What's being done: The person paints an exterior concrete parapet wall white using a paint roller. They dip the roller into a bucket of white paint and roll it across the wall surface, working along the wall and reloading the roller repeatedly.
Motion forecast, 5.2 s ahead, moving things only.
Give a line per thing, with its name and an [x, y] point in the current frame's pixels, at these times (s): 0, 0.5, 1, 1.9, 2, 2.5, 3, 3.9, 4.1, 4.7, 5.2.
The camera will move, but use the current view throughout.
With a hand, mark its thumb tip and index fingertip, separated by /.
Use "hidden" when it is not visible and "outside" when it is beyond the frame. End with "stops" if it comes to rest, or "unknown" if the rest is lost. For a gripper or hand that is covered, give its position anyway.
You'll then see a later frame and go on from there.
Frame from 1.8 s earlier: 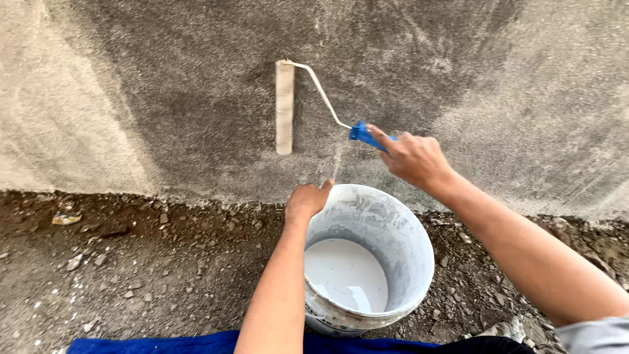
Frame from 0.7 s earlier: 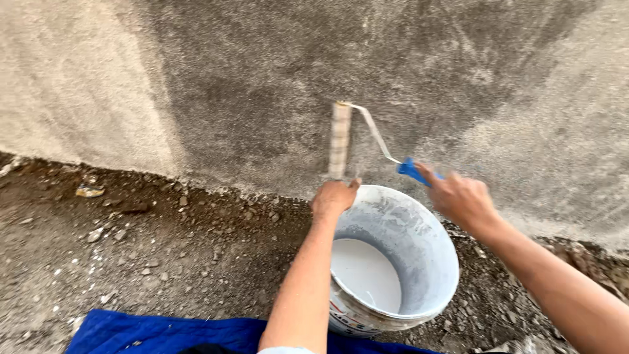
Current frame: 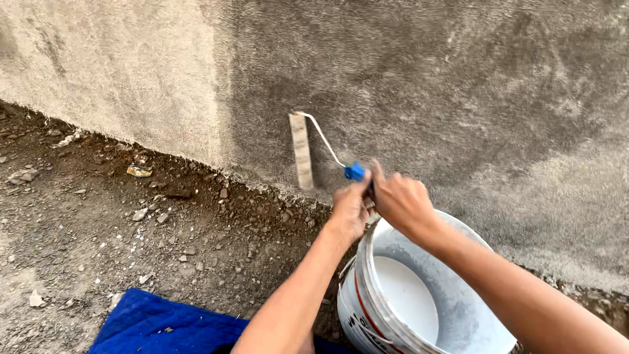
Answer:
paint roller with blue handle: [353, 171] [365, 161] [316, 146] [355, 178] [347, 175] [379, 187] [398, 185] [413, 175] [411, 177] [414, 170] [410, 172]
left hand: [369, 170]/[370, 178] [385, 174]/[392, 176] [330, 155]/[341, 155] [372, 182]/[377, 191] [364, 179]/[370, 189] [399, 196]/[403, 208] [416, 206]/[404, 219] [416, 196]/[423, 196] [408, 193]/[423, 191] [406, 191]/[422, 182] [401, 193]/[408, 176]
right hand: [380, 190]/[377, 162] [382, 196]/[394, 174] [340, 182]/[346, 150] [369, 221]/[378, 188] [364, 220]/[370, 184] [393, 232]/[404, 206] [399, 248]/[416, 217] [396, 241]/[430, 199] [391, 237]/[424, 195] [397, 229]/[411, 192] [391, 233]/[403, 196]

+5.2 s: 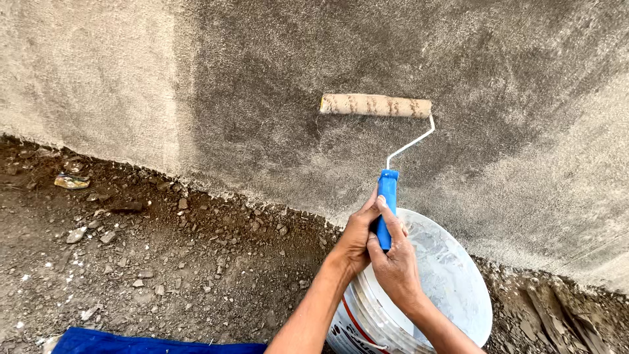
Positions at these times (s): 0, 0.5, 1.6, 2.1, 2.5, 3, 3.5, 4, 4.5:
paint roller with blue handle: [388, 176] [391, 154] hidden hidden [329, 36] [393, 140] [367, 173] [360, 193] [365, 193]
left hand: [382, 197]/[384, 180] [376, 181]/[386, 167] unknown
right hand: [372, 237]/[382, 200] [370, 218]/[383, 179] unknown

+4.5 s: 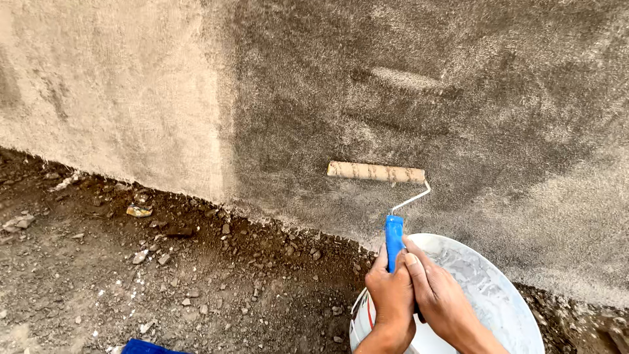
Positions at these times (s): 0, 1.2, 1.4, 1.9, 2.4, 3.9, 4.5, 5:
paint roller with blue handle: [394, 220] [397, 197] [393, 184] [396, 173] [389, 208] [486, 207] [395, 123] [482, 184]
left hand: [403, 254]/[406, 243] [397, 232]/[391, 214] [388, 219]/[386, 205] [380, 214]/[377, 205] [388, 246]/[383, 238] [527, 306]/[492, 254] [519, 300]/[505, 234] [581, 348]/[595, 302]
right hand: [412, 258]/[406, 238] [386, 203]/[381, 214] [382, 191]/[378, 202] [385, 179]/[379, 191] [379, 212]/[377, 228] [474, 214]/[485, 231] [386, 134]/[406, 149] [473, 195]/[494, 207]

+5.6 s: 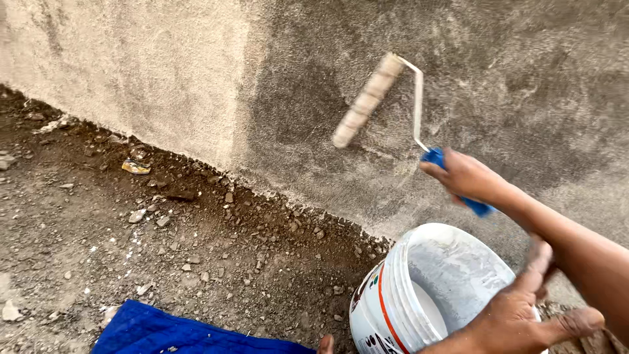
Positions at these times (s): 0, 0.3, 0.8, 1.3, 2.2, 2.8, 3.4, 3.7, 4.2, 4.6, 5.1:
paint roller with blue handle: [432, 157] [373, 131] [465, 193] [402, 179] [398, 186] [323, 168] [436, 182] [532, 219] [459, 194] [400, 165] [567, 249]
left hand: [582, 317]/[537, 236] [520, 256]/[472, 200] [594, 347]/[591, 297] [469, 227]/[439, 214] [475, 234]/[442, 212] [381, 189]/[352, 185] [531, 265]/[487, 216] outside/[567, 288] [565, 296]/[503, 244] [524, 267]/[478, 210] outside/[592, 318]
right hand: [422, 166]/[447, 175] [367, 141]/[390, 148] [454, 201]/[477, 210] [393, 186]/[413, 188] [389, 195]/[410, 193] [319, 178]/[334, 176] [432, 192]/[450, 185] [521, 227]/[547, 235] [448, 201]/[473, 209] [395, 175]/[413, 179] [554, 254]/[581, 276]

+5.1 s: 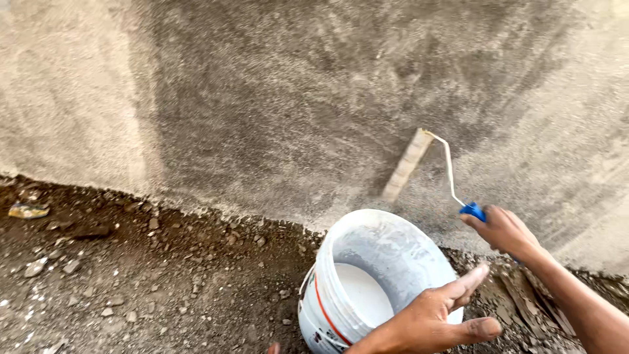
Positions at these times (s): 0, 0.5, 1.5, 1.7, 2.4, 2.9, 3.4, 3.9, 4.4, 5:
paint roller with blue handle: [471, 210] [469, 231] [425, 211] [412, 222] [404, 227] [407, 236] [411, 212] [424, 210] [501, 149] [429, 215]
left hand: [491, 325]/[480, 269] [481, 319]/[470, 270] [435, 274]/[418, 264] [430, 274]/[424, 271] [425, 285]/[402, 252] [424, 299]/[408, 267] [413, 253]/[407, 240] [427, 242]/[419, 233] [502, 175]/[478, 185] [426, 232]/[414, 240]
right hand: [462, 217]/[485, 231] [468, 230]/[468, 247] [424, 204]/[418, 226] [405, 221]/[405, 239] [390, 238]/[393, 251] [400, 254]/[399, 261] [418, 252]/[407, 231] [425, 241]/[409, 227] [478, 241]/[476, 216] [443, 240]/[422, 237]

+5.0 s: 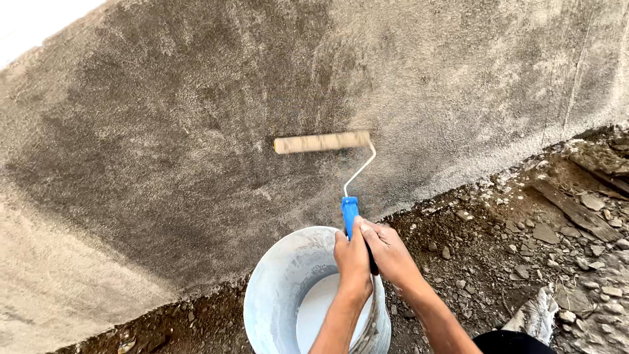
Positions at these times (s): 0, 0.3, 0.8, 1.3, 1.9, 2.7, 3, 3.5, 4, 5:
paint roller with blue handle: [349, 203] [346, 206] [324, 226] [289, 171] [314, 200] [333, 207] [336, 197] [357, 188] [270, 138] [357, 200]
left hand: [357, 220]/[359, 229] [352, 222]/[356, 232] [333, 238]/[342, 250] [304, 191]/[312, 203] [324, 218]/[334, 230] [321, 257]/[337, 249] [287, 293]/[293, 273] [335, 293]/[329, 273] [332, 287]/[333, 270] [332, 299]/[335, 279]
right hand: [363, 225]/[350, 230] [360, 229]/[347, 240] [337, 244]/[329, 258] [330, 256]/[328, 217] [347, 262]/[336, 228] [360, 267]/[337, 244] [372, 256]/[348, 243] [399, 243]/[375, 234] [317, 186]/[297, 185] [402, 252]/[382, 242]

